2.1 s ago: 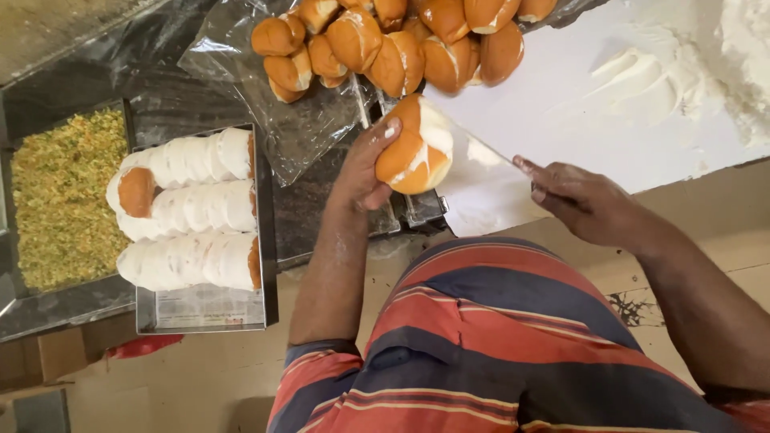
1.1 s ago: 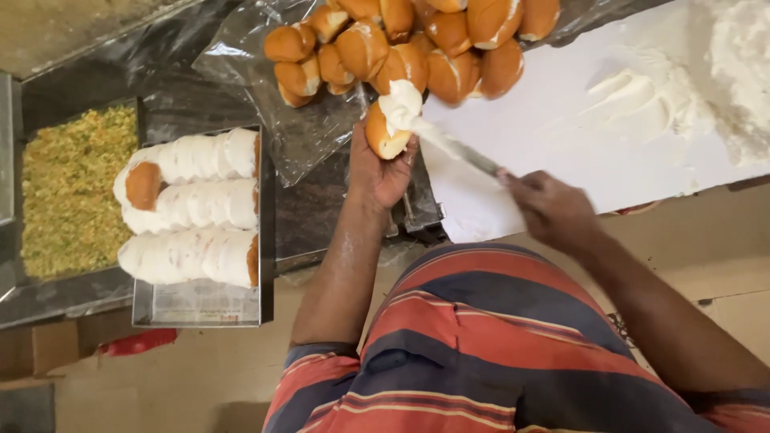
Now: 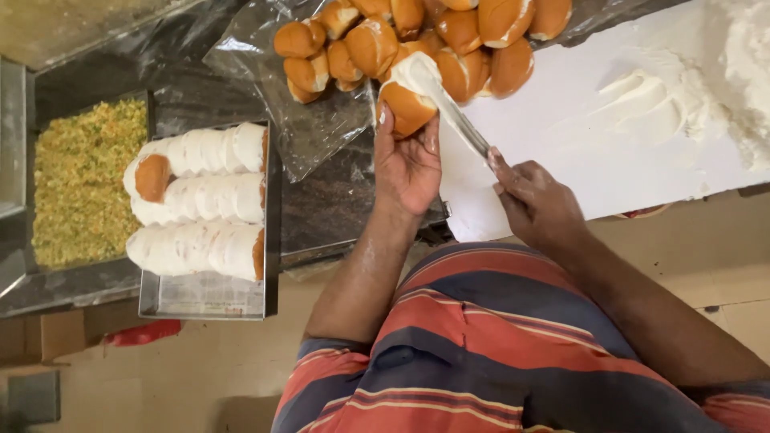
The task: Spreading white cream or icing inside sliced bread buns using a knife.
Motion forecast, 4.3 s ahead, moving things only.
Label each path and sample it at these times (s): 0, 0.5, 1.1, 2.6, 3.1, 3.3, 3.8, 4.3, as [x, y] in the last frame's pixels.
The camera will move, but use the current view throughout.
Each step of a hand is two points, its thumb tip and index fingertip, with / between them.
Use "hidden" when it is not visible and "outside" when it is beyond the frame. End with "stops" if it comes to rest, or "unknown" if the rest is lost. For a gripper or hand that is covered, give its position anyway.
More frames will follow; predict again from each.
blue-handled palette knife: [476, 142] [498, 158] [491, 143] [445, 172] [440, 137] [446, 133] [474, 156] [398, 155]
golden bread bun: [409, 96] [407, 115] [421, 128] [369, 135] [385, 125] [381, 129] [392, 136] [400, 152]
left hand: [385, 108]/[406, 88] [411, 138]/[408, 111] [452, 163]/[389, 102] [344, 140]/[372, 125] [361, 136]/[384, 122] [359, 141]/[383, 123] [413, 167]/[375, 118] [434, 173]/[375, 139]
right hand: [495, 193]/[489, 151] [509, 203]/[498, 158] [494, 174]/[477, 139] [478, 203]/[458, 179] [475, 189]/[456, 155] [480, 181]/[456, 151] [478, 182]/[460, 139] [438, 216]/[421, 170]

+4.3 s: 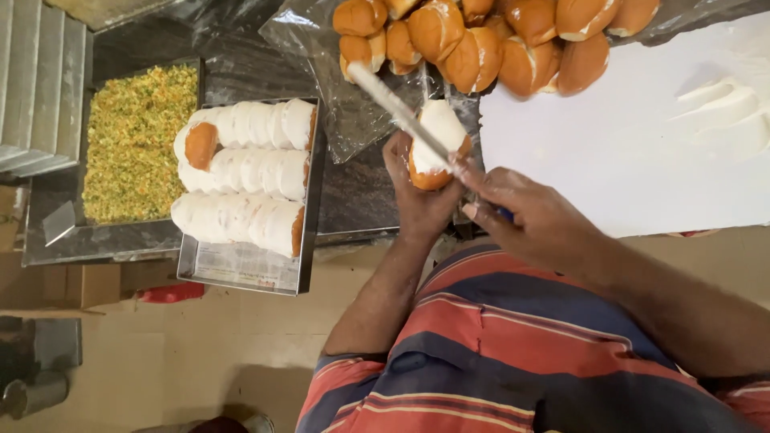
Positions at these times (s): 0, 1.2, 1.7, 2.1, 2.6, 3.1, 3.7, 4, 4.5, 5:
blue-handled palette knife: [436, 147] [674, 195] [765, 200] [736, 125] [653, 192] [578, 197] [582, 163] [570, 177] [545, 120] [571, 136]
golden bread bun: [438, 144] [229, 148] stops
golden bread bun: [360, 16] hidden [353, 12] [383, 56] [500, 137] [484, 141] [496, 133] [490, 113] [492, 109] [475, 106]
left hand: [470, 169]/[411, 128] [351, 68]/[345, 59] [376, 17]/[347, 9] [356, 49]/[374, 22] [471, 111]/[489, 110] [459, 113]/[502, 105] [484, 101]/[504, 97] [470, 83]/[491, 85] [471, 90]/[501, 91] [455, 83]/[470, 80]
right hand: [471, 214]/[459, 164] [656, 223]/[672, 192] [745, 236]/outside [739, 167]/[748, 135] [663, 222]/[647, 189] [612, 235]/[601, 215] [613, 214]/[606, 187] [592, 217]/[581, 188] [554, 171]/[557, 132] [600, 176]/[582, 141]

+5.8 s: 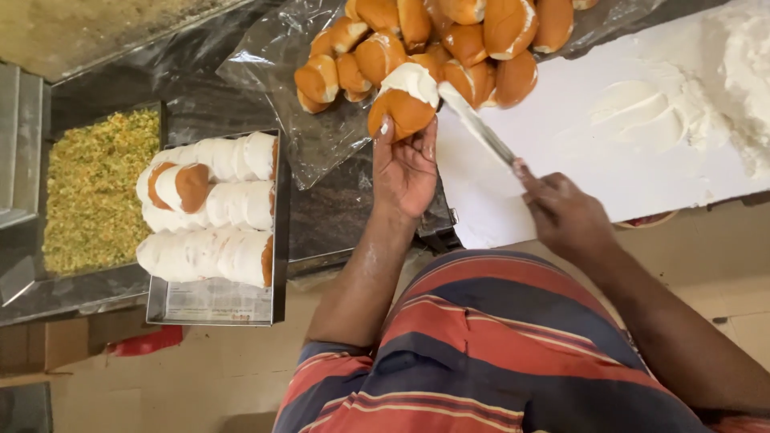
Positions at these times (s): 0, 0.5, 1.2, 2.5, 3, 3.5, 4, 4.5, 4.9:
blue-handled palette knife: [508, 156] [495, 128] [472, 127] [585, 183] [687, 194] [677, 167] [566, 171] [576, 165] [537, 167]
golden bread bun: [404, 102] [428, 130] [438, 137] [226, 165] stops
golden bread bun: [316, 78] [316, 78] [316, 78] [316, 78] [323, 64] [383, 91] [474, 143] [433, 138] [449, 139]
left hand: [385, 122]/[403, 103] [449, 158]/[433, 128] [468, 172]/[419, 114] [318, 126]/[306, 117] [317, 61]/[319, 62] [358, 101]/[370, 78] [447, 122]/[473, 125] [411, 119]/[435, 109] [430, 117]/[449, 116]
right hand: [530, 204]/[518, 173] [519, 185]/[507, 141] [474, 184]/[470, 134] [577, 208]/[585, 189] [677, 228]/[693, 201] [679, 195]/[686, 165] [591, 214]/[577, 181] [607, 197]/[584, 178] [567, 205]/[551, 166]

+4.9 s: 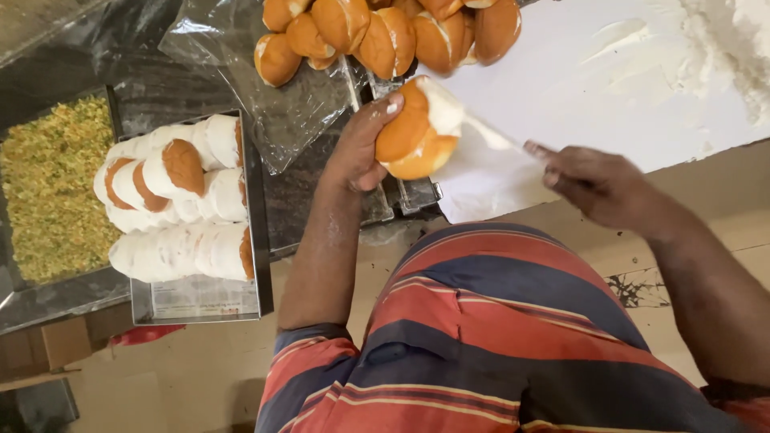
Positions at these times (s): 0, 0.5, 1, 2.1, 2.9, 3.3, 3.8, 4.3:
blue-handled palette knife: [520, 146] [504, 99] [519, 141] [465, 131] [481, 121] [406, 121] [452, 132] [440, 154]
golden bread bun: [417, 127] [426, 113] [385, 109] [350, 90] [371, 125] [398, 125] [379, 121] [353, 123]
left hand: [395, 100]/[419, 94] [392, 88]/[426, 81] [355, 94]/[389, 86] [330, 108]/[349, 83] [412, 158]/[338, 96] [435, 156]/[375, 104] [348, 136]/[369, 113] [326, 123]/[360, 95]
right hand: [554, 185]/[535, 144] [504, 148]/[501, 97] [536, 175]/[523, 157] [502, 179]/[487, 145] [488, 154]/[478, 112] [450, 193]/[433, 137] [487, 202]/[458, 172] [481, 185]/[468, 165]

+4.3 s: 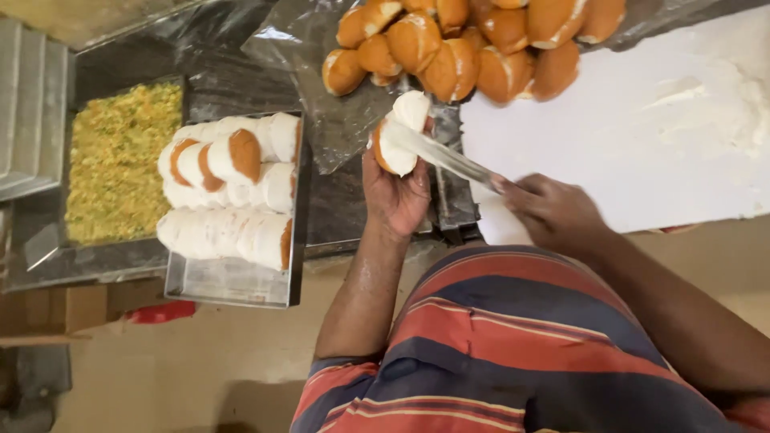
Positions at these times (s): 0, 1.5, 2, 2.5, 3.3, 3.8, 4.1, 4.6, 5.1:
blue-handled palette knife: [476, 173] [361, 193] [414, 157] [568, 162] outside [724, 108] [712, 151] [651, 183] [648, 189]
golden bread bun: [401, 135] [329, 196] [175, 234] [202, 207] stops
golden bread bun: [414, 41] [414, 41] [414, 41] [414, 41] [414, 41] [398, 34] [398, 34] [411, 35] [391, 140]
left hand: [373, 134]/[407, 112] [376, 206]/[321, 184] [198, 214]/[174, 225] [195, 192]/[137, 213] [415, 56]/[399, 65] [379, 50]/[387, 55] [367, 57]/[374, 53] [378, 42]/[384, 32] [363, 149]/[370, 135]
right hand: [514, 206]/[502, 186] [392, 238]/[376, 194] [433, 194]/[418, 156] [565, 200]/[568, 183] outside [725, 113]/[714, 136] [728, 149]/[690, 167] [703, 185]/[692, 178] [699, 171]/[699, 161]

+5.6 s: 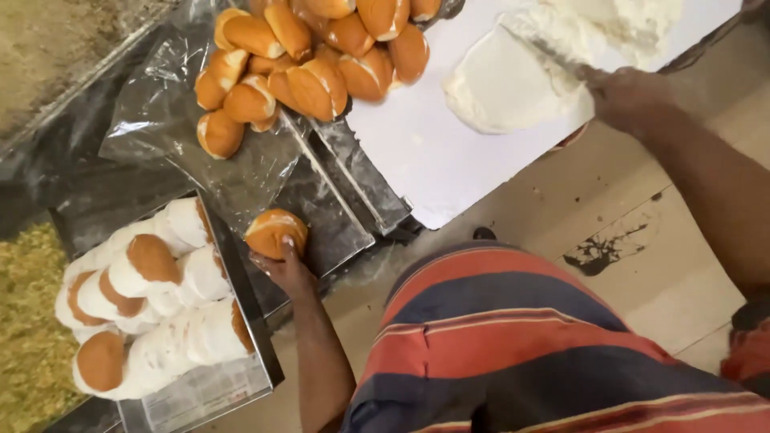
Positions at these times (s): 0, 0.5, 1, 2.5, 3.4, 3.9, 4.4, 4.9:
blue-handled palette knife: [565, 63] [526, 114] [552, 122] [524, 120] [509, 165] [538, 111] [600, 104] [563, 109]
left hand: [284, 235]/[254, 235] [288, 240]/[256, 246] [290, 238]/[257, 244] [291, 240]/[259, 245] [281, 240]/[248, 247] [277, 238]/[245, 245] [278, 244]/[248, 251] [280, 245]/[249, 254]
right hand: [589, 86]/[581, 70] [557, 106]/[553, 101] [532, 118]/[530, 117] [530, 142]/[526, 140] [515, 174]/[517, 201] [556, 140]/[555, 106] [618, 132]/[617, 140] [613, 126]/[571, 106]

